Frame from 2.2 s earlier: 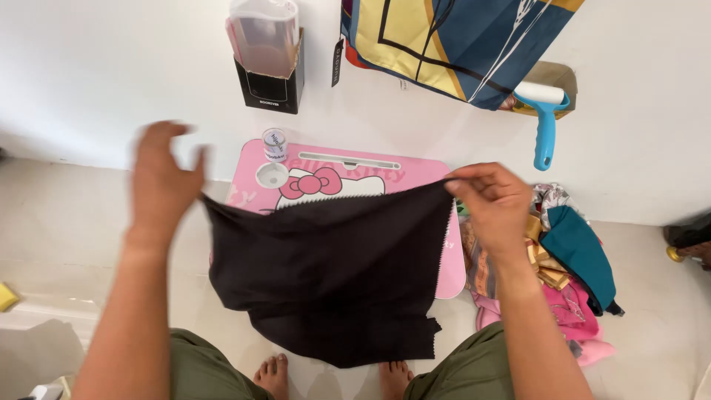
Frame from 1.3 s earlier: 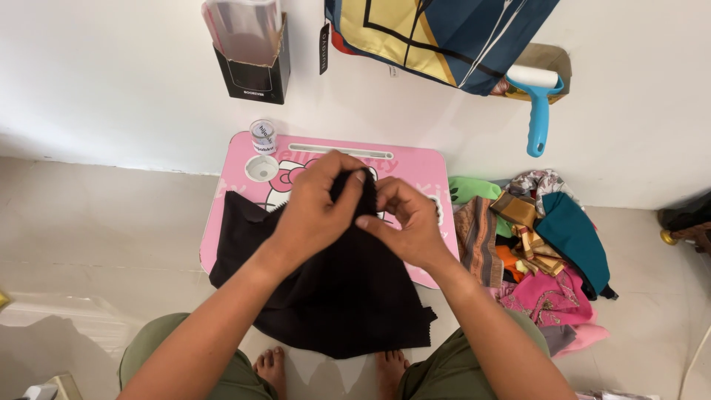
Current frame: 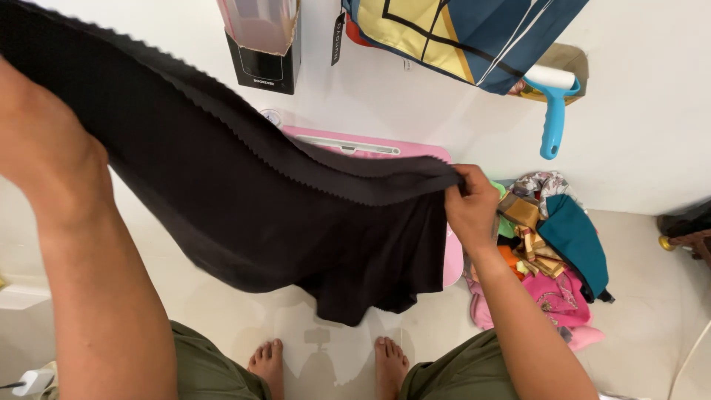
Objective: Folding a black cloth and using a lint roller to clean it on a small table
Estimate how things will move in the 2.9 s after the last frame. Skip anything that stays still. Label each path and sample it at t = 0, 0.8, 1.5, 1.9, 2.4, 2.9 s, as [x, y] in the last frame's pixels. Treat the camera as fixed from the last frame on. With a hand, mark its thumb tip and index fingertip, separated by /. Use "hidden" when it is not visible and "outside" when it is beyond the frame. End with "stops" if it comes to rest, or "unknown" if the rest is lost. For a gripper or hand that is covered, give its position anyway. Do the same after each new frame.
black cloth with zigzag edges: [278, 211] [352, 260] [317, 235] [317, 227] [299, 205] [302, 201]
left hand: [21, 4]/[35, 26] [347, 214]/[357, 198] [328, 145]/[326, 129] [274, 106]/[278, 95] [292, 105]/[301, 82] [251, 51]/[265, 46]
right hand: [450, 175]/[446, 169] [371, 248]/[370, 220] [342, 256]/[341, 235] [391, 254]/[407, 235] [336, 216]/[355, 172] [358, 236]/[374, 219]

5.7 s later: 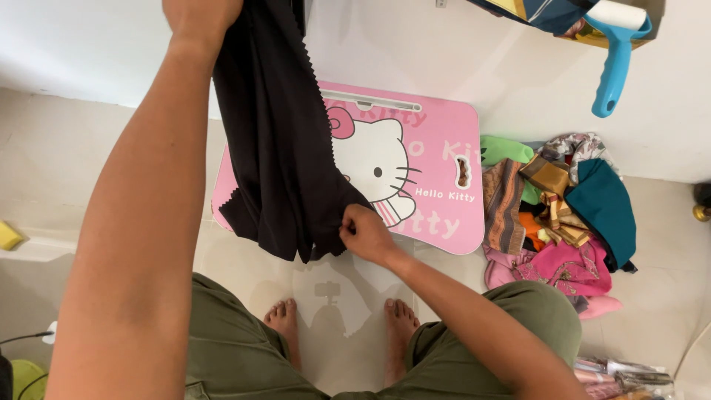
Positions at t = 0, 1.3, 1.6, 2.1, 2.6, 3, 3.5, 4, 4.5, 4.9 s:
black cloth with zigzag edges: [278, 144] [344, 204] [351, 197] [362, 208] [353, 206] [350, 204] [353, 202] [352, 204] [348, 194] [338, 205]
right hand: [342, 229]/[347, 226] [415, 168]/[430, 116] [440, 134]/[443, 119] [433, 150]/[431, 152] [419, 151]/[429, 134] [412, 144]/[422, 128] [438, 142]/[444, 129] [432, 137]/[443, 117] [449, 133]/[454, 123] [384, 154]/[383, 139]

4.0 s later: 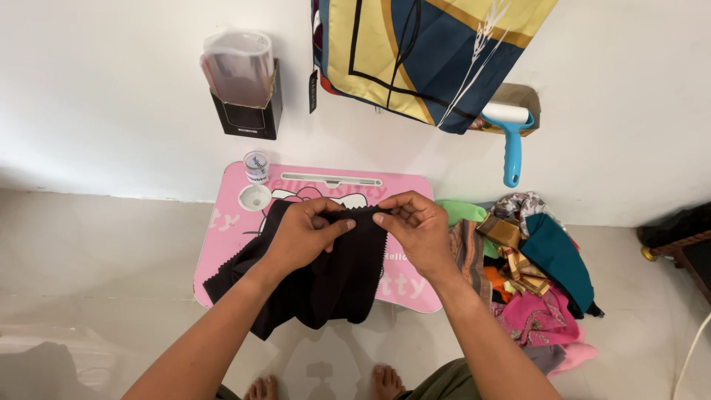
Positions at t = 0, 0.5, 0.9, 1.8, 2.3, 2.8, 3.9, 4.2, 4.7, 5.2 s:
black cloth with zigzag edges: [317, 276] [315, 266] [306, 276] [305, 279] [306, 276] [307, 277] [278, 265] [334, 250] [337, 294] [326, 302]
left hand: [346, 225]/[345, 216] [311, 212]/[324, 188] [308, 217]/[329, 184] [343, 223]/[338, 213] [331, 214]/[325, 212] [333, 216]/[327, 214] [370, 241]/[362, 232] [399, 320]/[393, 289] [379, 247]/[375, 218] [371, 244]/[363, 238]
right hand: [374, 217]/[381, 202] [394, 209]/[396, 202] [342, 231]/[342, 218] [354, 234]/[355, 218] [369, 219]/[379, 206] [369, 217]/[378, 207] [367, 217]/[365, 215] [415, 185]/[412, 184] [384, 235]/[381, 238] [369, 243]/[366, 238]

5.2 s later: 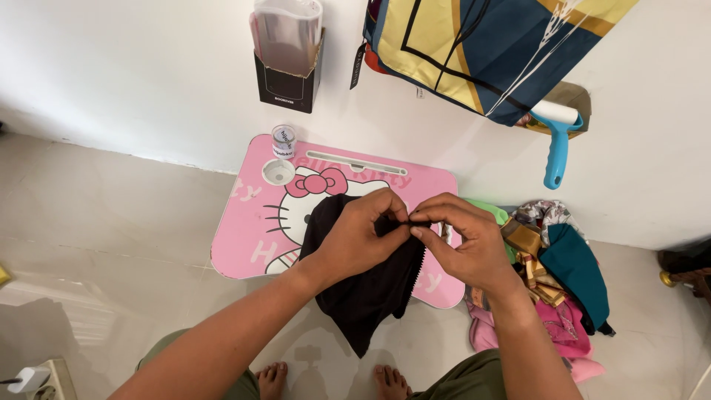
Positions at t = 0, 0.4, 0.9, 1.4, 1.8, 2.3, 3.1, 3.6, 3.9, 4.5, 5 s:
black cloth with zigzag edges: [361, 283] [366, 281] [366, 276] [361, 282] [382, 268] [414, 264] [386, 239] [386, 238] [385, 243] [388, 239] [371, 240]
left hand: [412, 230]/[404, 223] [409, 213]/[401, 201] [423, 228]/[413, 208] [418, 246]/[410, 237] [361, 254]/[357, 235] [360, 236]/[357, 224] [290, 179]/[301, 175] [291, 173]/[291, 166] [312, 195]/[297, 181] [224, 175]/[242, 165] [224, 174]/[235, 174]
right hand: [413, 228]/[411, 222] [433, 199]/[431, 196] [435, 201]/[433, 197] [423, 237]/[417, 237] [490, 201]/[486, 198] [515, 193]/[519, 191] [521, 180]/[530, 174] [513, 178]/[521, 173] [521, 175]/[527, 171] [538, 173]/[544, 169] [512, 180]/[514, 176]

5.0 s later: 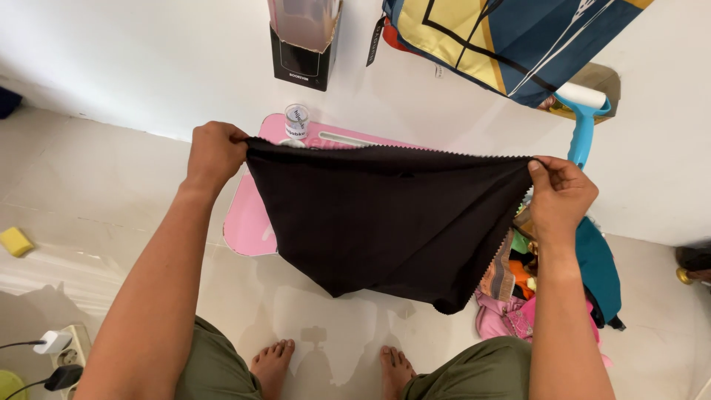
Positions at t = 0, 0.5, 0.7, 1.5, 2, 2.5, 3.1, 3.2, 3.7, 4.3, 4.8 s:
black cloth with zigzag edges: [383, 220] [386, 222] [380, 220] [343, 209] [357, 211] [388, 248] [395, 261] [396, 261] [401, 253] [400, 254] [383, 233]
left hand: [238, 148]/[249, 148] [237, 146]/[246, 141] [216, 139]/[222, 137] [74, 41]/[89, 33] [59, 48]/[93, 37] [50, 125]/[93, 135] [122, 133]/[143, 134] [122, 138]/[148, 138] [129, 139]/[145, 149] [127, 146]/[177, 159] [139, 95]/[120, 87]
right hand: [532, 162]/[535, 159] [544, 165]/[548, 160] [545, 168]/[551, 163] [618, 202]/[632, 188] [644, 186]/[663, 177] [691, 198]/outside [683, 206]/[710, 199] [685, 205]/outside [686, 203]/outside [693, 206]/outside outside

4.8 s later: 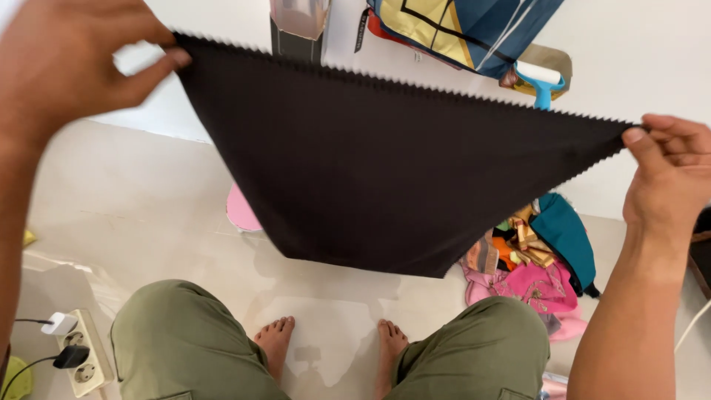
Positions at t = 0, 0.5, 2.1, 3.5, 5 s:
black cloth with zigzag edges: [378, 167] [348, 179] [339, 120] [353, 195] [355, 199]
left hand: [178, 50]/[163, 43] [150, 33]/[122, 50] [285, 326]/[287, 315] [273, 137]/[268, 136] [291, 144]/[287, 139]
right hand: [638, 128]/[667, 117] [633, 184]/[656, 164] [630, 197]/[632, 203] [451, 183]/[456, 175] [448, 178]/[449, 170]

